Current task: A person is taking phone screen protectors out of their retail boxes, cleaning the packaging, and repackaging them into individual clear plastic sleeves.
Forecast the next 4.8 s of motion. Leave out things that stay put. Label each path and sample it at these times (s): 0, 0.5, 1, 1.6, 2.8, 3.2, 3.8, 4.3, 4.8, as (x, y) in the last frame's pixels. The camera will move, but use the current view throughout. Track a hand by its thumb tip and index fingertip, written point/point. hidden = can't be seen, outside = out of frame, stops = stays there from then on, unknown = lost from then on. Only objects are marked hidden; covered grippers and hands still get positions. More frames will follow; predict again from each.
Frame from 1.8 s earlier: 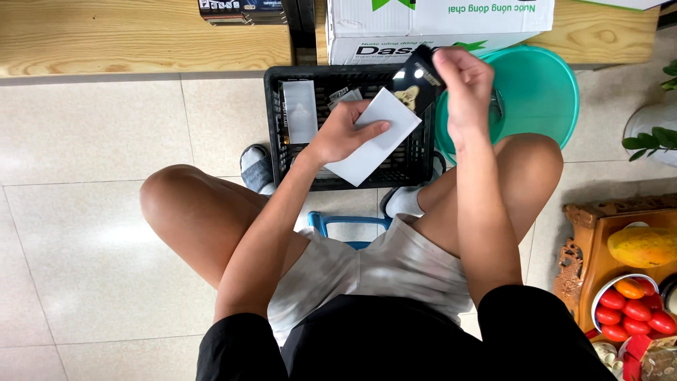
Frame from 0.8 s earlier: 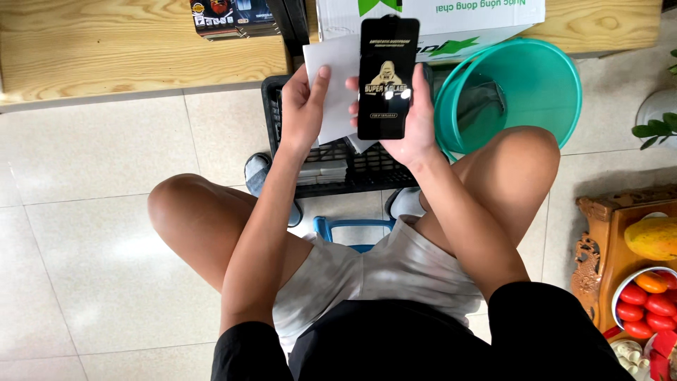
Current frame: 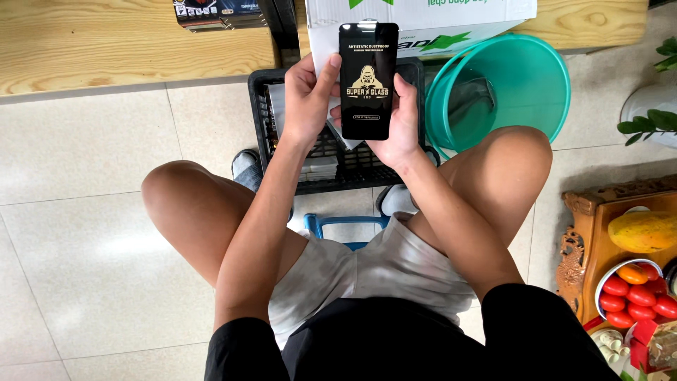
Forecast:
black glass screen protector with gold logo: (367, 80) (368, 83) (356, 87) (350, 66) (355, 70) (359, 64) (425, 33) (394, 48) (412, 69)
white translucent plastic sleeve: (330, 76) (327, 67) (324, 77) (336, 103) (331, 94) (336, 110) (349, 121) (357, 131) (362, 138)
left hand: (337, 57)/(334, 82) (338, 60)/(334, 80) (319, 63)/(331, 72) (335, 69)/(346, 63) (336, 67)/(334, 80) (344, 76)/(333, 97) (355, 105)/(350, 115) (366, 114)/(356, 128) (377, 117)/(379, 125)
right hand: (395, 74)/(346, 74) (396, 78)/(351, 74) (379, 92)/(353, 63) (344, 90)/(371, 43) (381, 80)/(380, 57) (348, 95)/(375, 43) (457, 42)/(405, 22) (421, 53)/(369, 46) (475, 31)/(440, 15)

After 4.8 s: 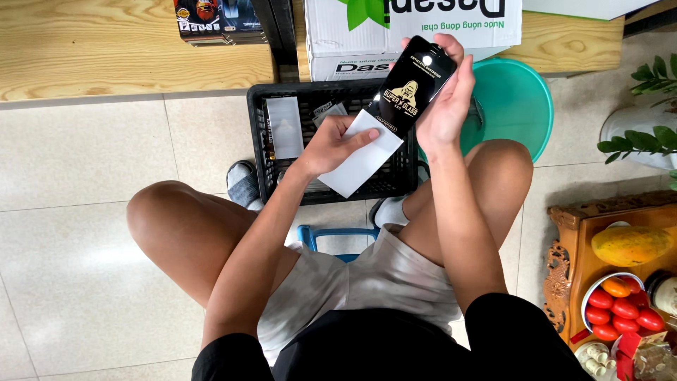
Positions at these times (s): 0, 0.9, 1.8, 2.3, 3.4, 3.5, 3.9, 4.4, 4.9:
white translucent plastic sleeve: (361, 153) (328, 115) (341, 140) (337, 130) hidden hidden hidden hidden hidden
black glass screen protector with gold logo: hidden hidden hidden hidden hidden hidden (318, 56) (357, 79) (402, 105)
white translucent plastic sleeve: (284, 127) (284, 127) (284, 127) (284, 127) (339, 92) (338, 96) (324, 111) (360, 147) (370, 163)
left hand: (376, 134)/(377, 141) (326, 96)/(332, 86) (371, 151)/(379, 147) (385, 164)/(386, 160) (315, 91)/(276, 69) (317, 90)/(272, 66) (327, 90)/(333, 96) (375, 139)/(364, 141) (377, 153)/(380, 145)
right hand: (468, 59)/(436, 43) (330, 134)/(350, 77) (338, 152)/(348, 136) (326, 144)/(334, 137) (347, 129)/(347, 126) (351, 134)/(354, 136) (348, 150)/(350, 138) (386, 112)/(385, 114) (418, 129)/(390, 80)

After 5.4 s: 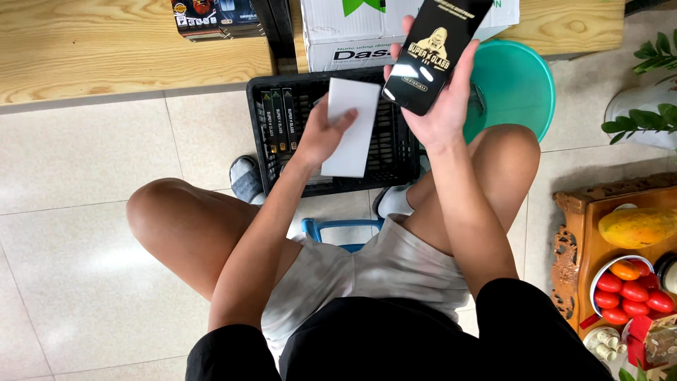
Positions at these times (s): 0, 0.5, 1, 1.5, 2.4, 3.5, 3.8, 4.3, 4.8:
black glass screen protector with gold logo: (435, 51) (354, 96) (340, 93) (338, 86) (333, 73) (345, 84) (360, 79) (433, 46) (415, 54)
white translucent plastic sleeve: (350, 127) (319, 82) (303, 69) (297, 68) (319, 90) (318, 96) (335, 108) (355, 123) (368, 129)
left hand: (355, 109)/(353, 98) (320, 68)/(324, 90) (305, 64)/(321, 74) (300, 60)/(314, 74) (311, 70)/(321, 74) (327, 76)/(325, 83) (337, 81)/(341, 92) (362, 103)/(349, 122) (379, 113)/(372, 124)
right hand: (474, 45)/(424, 16) (378, 77)/(333, 85) (369, 85)/(318, 108) (368, 88)/(318, 107) (364, 92)/(360, 67) (355, 99)/(366, 67) (343, 106)/(375, 62) (464, 47)/(424, 23) (445, 52)/(397, 36)

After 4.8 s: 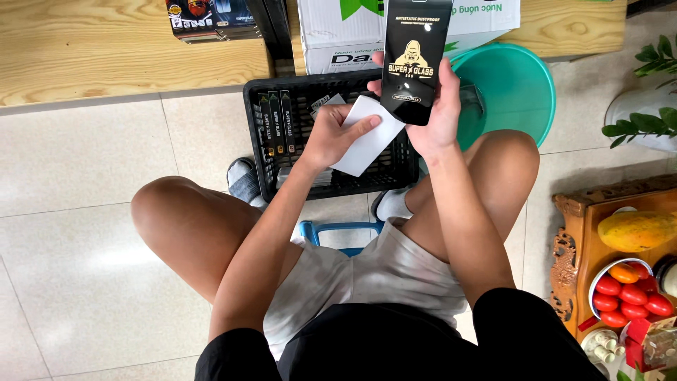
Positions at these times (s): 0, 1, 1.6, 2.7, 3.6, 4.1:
black glass screen protector with gold logo: (414, 61) (363, 96) hidden hidden hidden hidden
white translucent plastic sleeve: (366, 137) (347, 142) (314, 104) hidden hidden hidden
stack of sleeved screen protectors: (332, 104) hidden hidden (335, 125) (327, 116) (324, 99)
left hand: (377, 120)/(370, 131) (354, 108)/(348, 121) (294, 92)/(293, 75) (392, 145)/(392, 133) (281, 88)/(257, 72) (298, 87)/(303, 93)
right hand: (444, 60)/(396, 43) (391, 73)/(364, 89) (312, 135)/(322, 91) (327, 146)/(353, 116) (319, 132)/(324, 117) (324, 109)/(332, 112)

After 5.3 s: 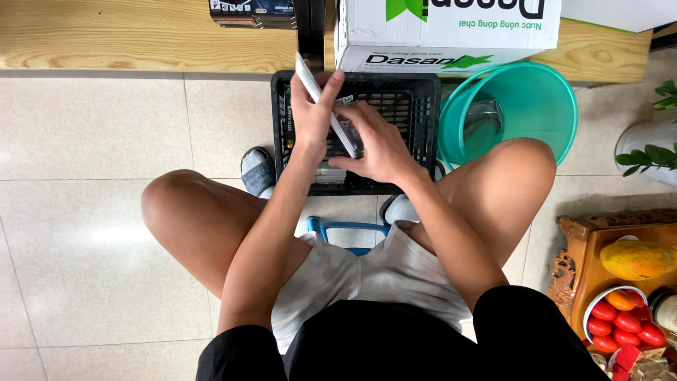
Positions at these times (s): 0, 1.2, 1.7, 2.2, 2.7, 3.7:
stack of sleeved screen protectors: (326, 106) (291, 126) (297, 125) stops
left hand: (339, 74)/(312, 64) (321, 77)/(315, 70) (368, 72)/(370, 64) (436, 133)/(436, 122) (452, 314)/(450, 309) (435, 142)/(433, 141)
right hand: (332, 162)/(335, 113) (315, 152)/(316, 156) (344, 137)/(349, 157) (450, 282)/(424, 261) (466, 228)/(451, 208) outside

